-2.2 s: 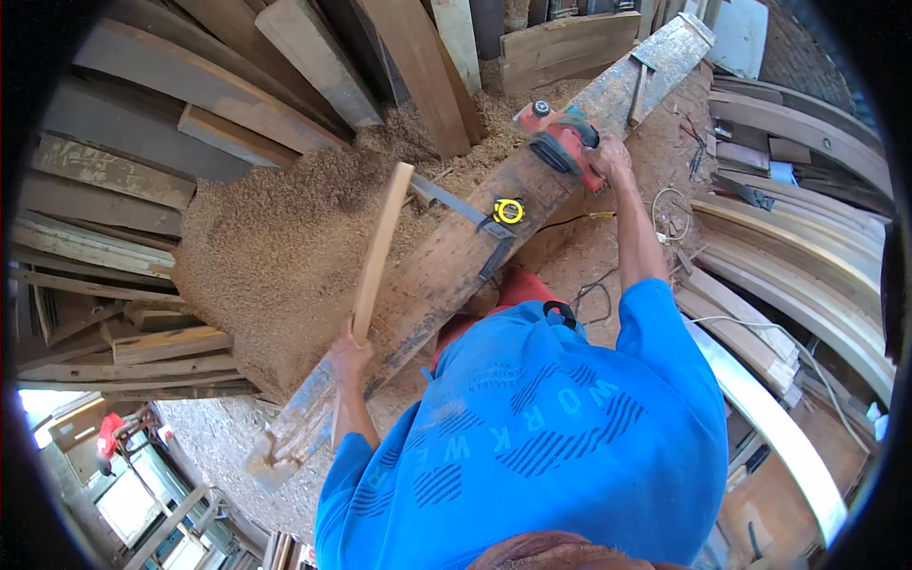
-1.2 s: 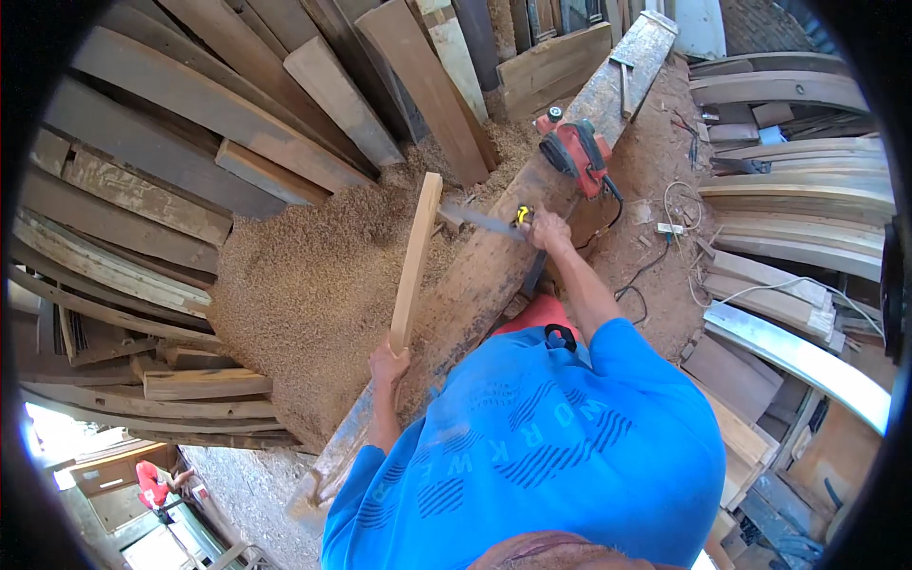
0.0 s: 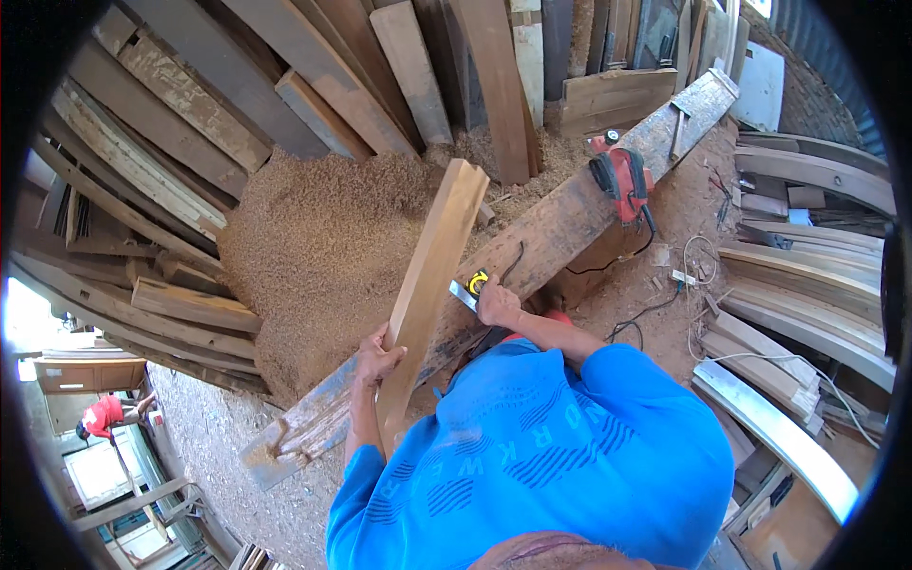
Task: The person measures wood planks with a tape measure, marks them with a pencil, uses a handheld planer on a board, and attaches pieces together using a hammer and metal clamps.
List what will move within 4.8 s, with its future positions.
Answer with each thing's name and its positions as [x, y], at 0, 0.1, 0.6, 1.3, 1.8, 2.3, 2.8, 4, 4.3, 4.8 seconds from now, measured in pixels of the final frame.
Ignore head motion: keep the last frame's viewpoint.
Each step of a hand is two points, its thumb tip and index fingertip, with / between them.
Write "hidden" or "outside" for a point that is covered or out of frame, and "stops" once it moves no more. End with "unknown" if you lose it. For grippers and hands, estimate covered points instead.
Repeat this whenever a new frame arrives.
long light wooden plank with notched ends: [423, 292] [426, 297] [424, 300] [416, 320] [429, 309] [465, 279] [538, 237] [567, 192] [571, 185] [558, 199]
yellow tape measure: [479, 282] [478, 283] [467, 300] stops
metal try square: [463, 295] [463, 297] [455, 319] [459, 325] [401, 282] [410, 286] stops
dark pencil: hidden hidden hidden hidden [464, 328] [582, 249] [662, 203] [608, 120] [626, 142] hidden
left hand: [402, 352]/[396, 327] [401, 354]/[391, 327] [402, 356]/[394, 330] [407, 363]/[392, 334] [398, 375]/[393, 343] [414, 346]/[418, 312] [485, 285]/[491, 273] [560, 214]/[557, 223] [562, 237]/[540, 223] [553, 247]/[531, 238]
right hand: [478, 307]/[495, 288] [476, 306]/[493, 289] [487, 316]/[500, 298] [471, 333]/[475, 335] [466, 338]/[464, 328] [574, 254]/[572, 258] [655, 195]/[647, 206] [592, 123]/[600, 136] [611, 143]/[610, 154] [611, 191]/[615, 194]

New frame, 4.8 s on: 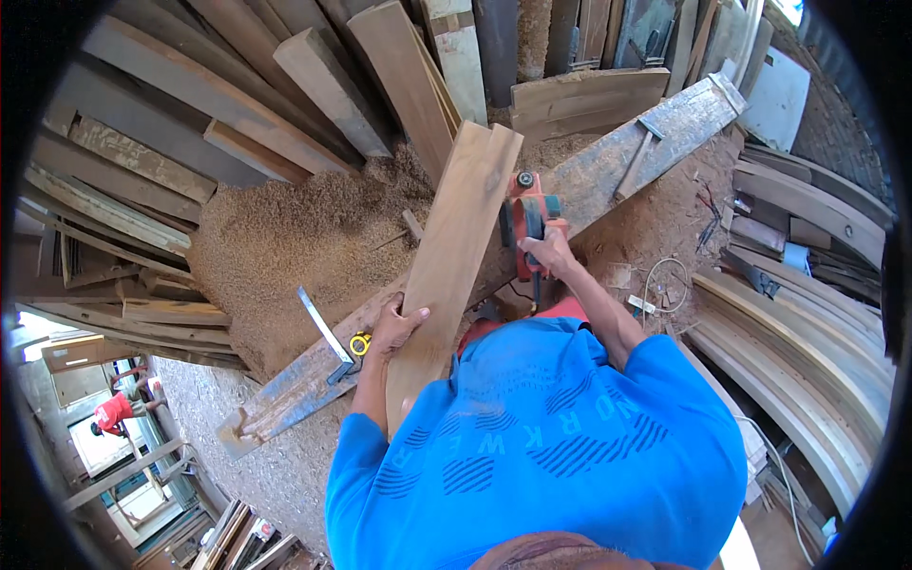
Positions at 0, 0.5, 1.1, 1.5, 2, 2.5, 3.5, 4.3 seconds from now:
long light wooden plank with notched ends: [449, 256] [404, 259] [438, 210] [561, 161] [620, 164] [619, 160] [635, 142] [622, 153]
red electric hand planer: [530, 224] [461, 262] [432, 264] stops
dark pencil: hidden hidden hidden hidden [700, 164] [668, 248] hidden [658, 272]
hammer with wooden handle: [637, 155] [637, 155] [637, 155] [652, 143] [708, 128] stops
left hand: [428, 313]/[418, 295] [391, 322]/[379, 309] [404, 264]/[375, 247] [519, 199]/[503, 190] [591, 181]/[570, 169] [598, 179]/[586, 146] [607, 194]/[621, 152] [572, 224]/[583, 179]
right hand: [520, 243]/[527, 245] [445, 293]/[452, 289] [606, 186]/[627, 188] [637, 182]/[651, 182] [693, 162]/[695, 169] [666, 247]/[665, 258] [638, 281]/[639, 283] [653, 276]/[653, 274]

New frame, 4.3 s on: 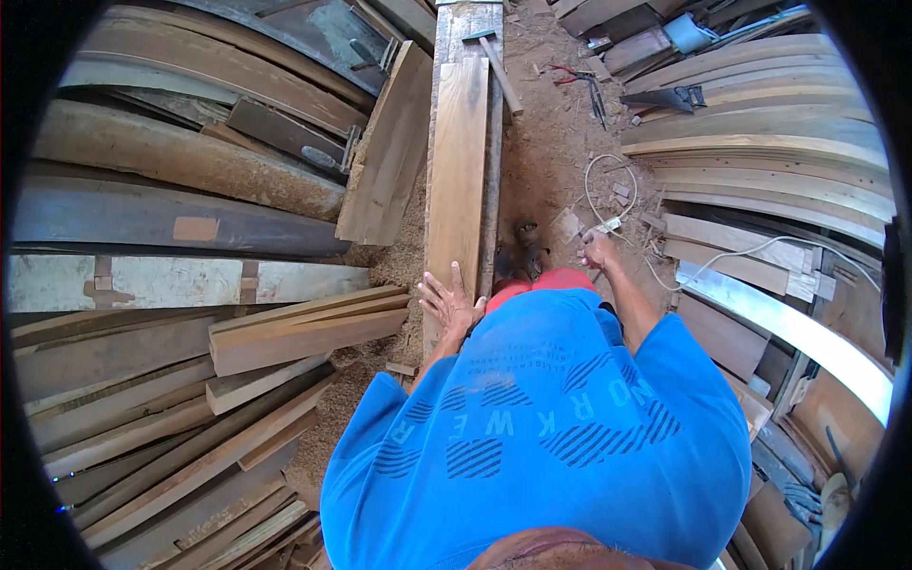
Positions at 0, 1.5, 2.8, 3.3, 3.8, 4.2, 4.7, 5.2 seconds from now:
yellow tape measure: hidden [441, 488] [446, 476] [382, 401] [463, 255] [500, 207] [524, 177] [538, 165]
dark pencil: [587, 237] [473, 187] [475, 201] [396, 318] hidden hidden hidden [544, 164]
left hand: [482, 300]/[452, 262] [498, 305]/[463, 314] [447, 465]/[446, 475] [401, 384]/[392, 374] [478, 250]/[467, 234] [494, 216]/[490, 213] [431, 217]/[417, 217] [448, 220]/[431, 212]
right hand: [585, 248]/[584, 241] [487, 188]/[466, 171] [479, 209]/[491, 201] [412, 332]/[393, 311] [476, 254]/[469, 249] [513, 224]/[515, 204] [533, 187]/[525, 172] [544, 179]/[545, 164]

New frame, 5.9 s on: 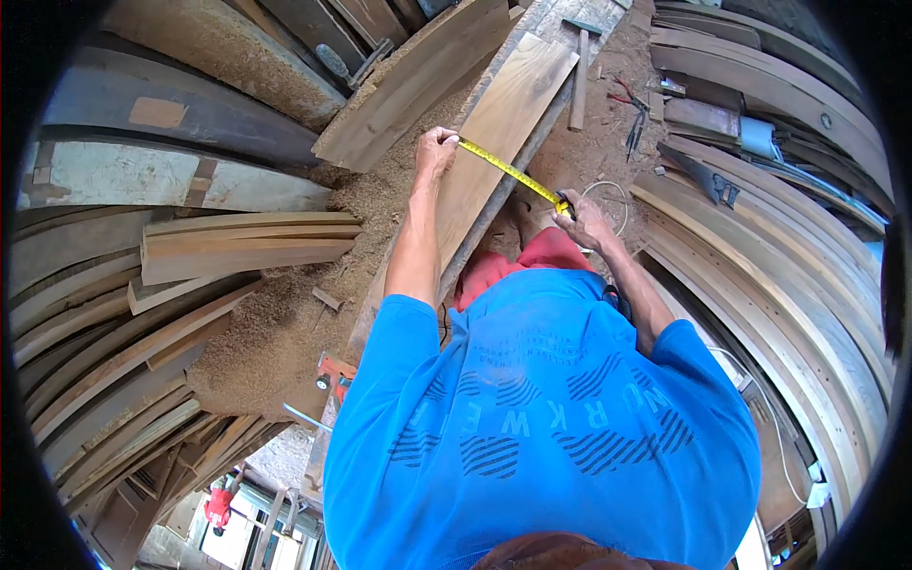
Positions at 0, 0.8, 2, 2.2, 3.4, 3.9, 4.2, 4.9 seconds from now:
yellow tape measure: [563, 208] [565, 197] [578, 146] stops
dark pencil: [563, 197] [583, 181] [624, 242] [630, 232] hidden hidden hidden hidden
left hand: [456, 137]/[455, 136] [455, 217]/[410, 193] [458, 229]/[398, 199] [461, 228]/[400, 198] [453, 273]/[417, 248] [442, 270]/[404, 250] [440, 260]/[395, 251] [446, 194]/[429, 201]
right hand: [556, 217]/[562, 193] [567, 197]/[586, 186] [624, 254]/[625, 256] [632, 245]/[633, 246] [592, 264]/[594, 260] [590, 220]/[589, 220] [615, 218]/[614, 217] [615, 207]/[616, 208]

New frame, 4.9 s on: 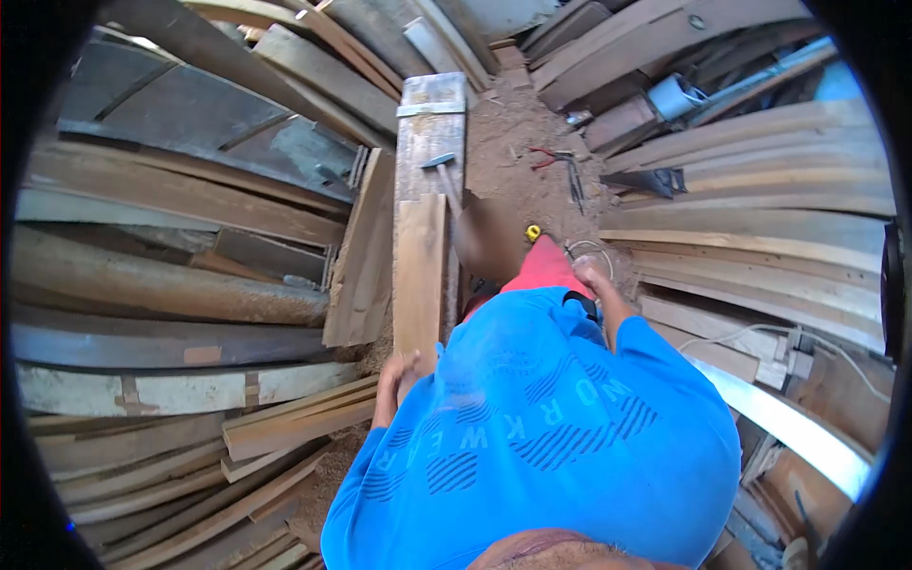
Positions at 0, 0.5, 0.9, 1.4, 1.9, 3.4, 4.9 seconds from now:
long light wooden plank with notched ends: [419, 285] [419, 285] [419, 285] [419, 285] [419, 285] [419, 285] [433, 317]
hammer with wooden handle: [447, 182] [441, 192] [489, 194] [545, 198] [585, 203] stops
short weathered wooden board: hidden hidden hidden hidden hidden [590, 98] [390, 247]
left hand: [422, 345]/[417, 353] [460, 197]/[429, 186] [511, 169]/[497, 174] [460, 159]/[421, 150] [445, 182]/[413, 160] [434, 171]/[394, 166] [448, 360]/[403, 328]
right hand: [572, 273]/[576, 272] [606, 211]/[604, 214] [551, 207]/[550, 204] [598, 217]/[596, 217] [621, 197]/[626, 196] [629, 139]/[627, 139] [488, 269]/[492, 272]

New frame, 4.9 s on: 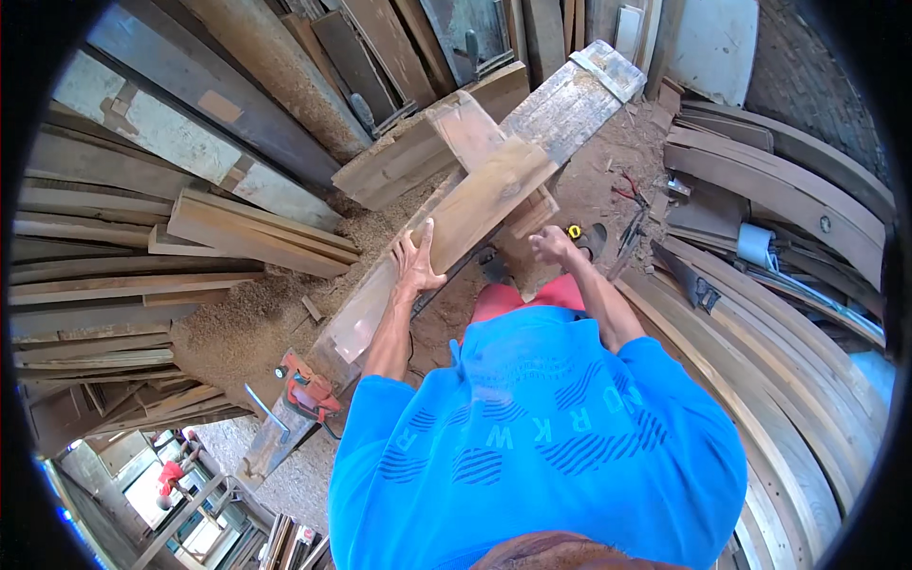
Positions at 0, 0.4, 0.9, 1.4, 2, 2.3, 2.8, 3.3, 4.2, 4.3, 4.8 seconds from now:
long light wooden plank with notched ends: [449, 231] [436, 243] [432, 250] [410, 271] [417, 262] [406, 273] [406, 273] [406, 273] [411, 265] [414, 267] [427, 270]
short weathered wooden board: [477, 145] [459, 151] [459, 151] [459, 151] [459, 151] [459, 151] [459, 151] [459, 151] [459, 151] [459, 151] [460, 160]
left hand: [441, 278]/[428, 218] [440, 280]/[429, 224] [443, 281]/[441, 226] [442, 285]/[433, 232] [435, 292]/[427, 239] [443, 308]/[418, 272] [491, 377]/[479, 371] [481, 396]/[478, 392] [445, 247]/[412, 219] [454, 240]/[422, 214] [453, 217]/[437, 226]
right hand: [534, 233]/[534, 238] [546, 215]/[554, 214] [544, 210]/[549, 211] [529, 216]/[538, 221] [520, 217]/[519, 217] [513, 218]/[518, 223] [564, 251]/[562, 242] [519, 229]/[527, 235] [519, 165]/[532, 153] [510, 156]/[523, 149] [472, 153]/[483, 147]

